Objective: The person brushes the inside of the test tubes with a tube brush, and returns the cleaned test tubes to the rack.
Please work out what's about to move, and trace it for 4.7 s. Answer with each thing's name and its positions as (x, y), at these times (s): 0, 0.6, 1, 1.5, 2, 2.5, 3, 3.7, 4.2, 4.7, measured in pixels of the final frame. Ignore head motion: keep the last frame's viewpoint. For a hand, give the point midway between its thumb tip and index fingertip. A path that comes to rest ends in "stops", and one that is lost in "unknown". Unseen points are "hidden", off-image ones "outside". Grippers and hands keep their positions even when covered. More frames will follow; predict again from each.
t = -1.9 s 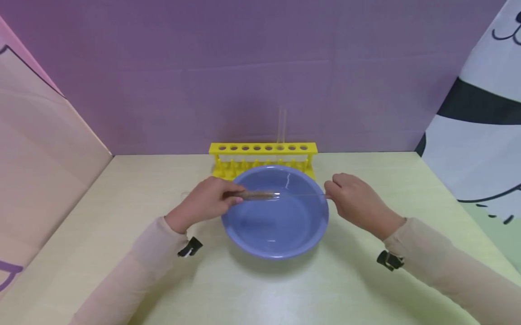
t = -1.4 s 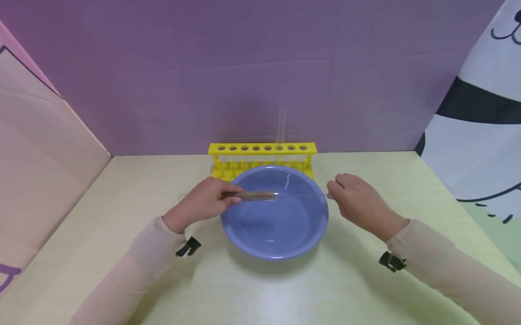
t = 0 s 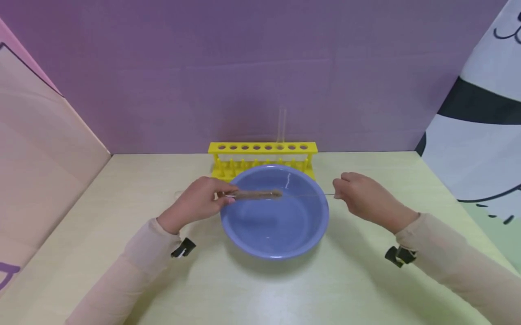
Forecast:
clear glass test tube: (225, 195) (224, 194) (223, 192) (221, 192) (220, 191) (218, 193) (216, 193) (215, 195) stops
wire tube brush with brown bristles: (285, 194) (288, 194) (292, 197) (295, 199) (299, 197) (303, 195) (305, 191) (306, 192) (310, 193) (313, 194)
right hand: (339, 198) (342, 200) (346, 203) (348, 205) (351, 204) (355, 199) (358, 192) (363, 192) (366, 192) (370, 192)

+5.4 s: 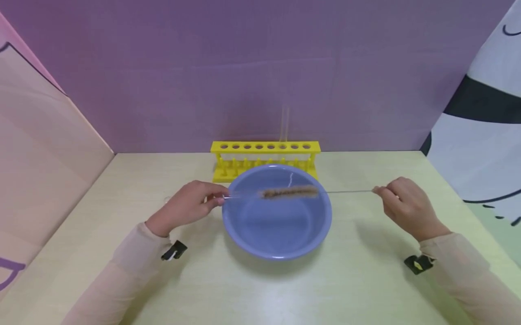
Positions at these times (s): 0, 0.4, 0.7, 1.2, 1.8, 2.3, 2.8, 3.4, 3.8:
clear glass test tube: (214, 197) (212, 196) (211, 195) (213, 195) (214, 196) (216, 195) (221, 193) (224, 191) (226, 188)
left hand: (229, 199) (228, 198) (227, 197) (229, 198) (230, 199) (232, 198) (236, 196) (238, 193) (239, 190)
right hand: (380, 190) (382, 189) (386, 189) (383, 190) (379, 190) (379, 193) (373, 195) (369, 198) (367, 203)

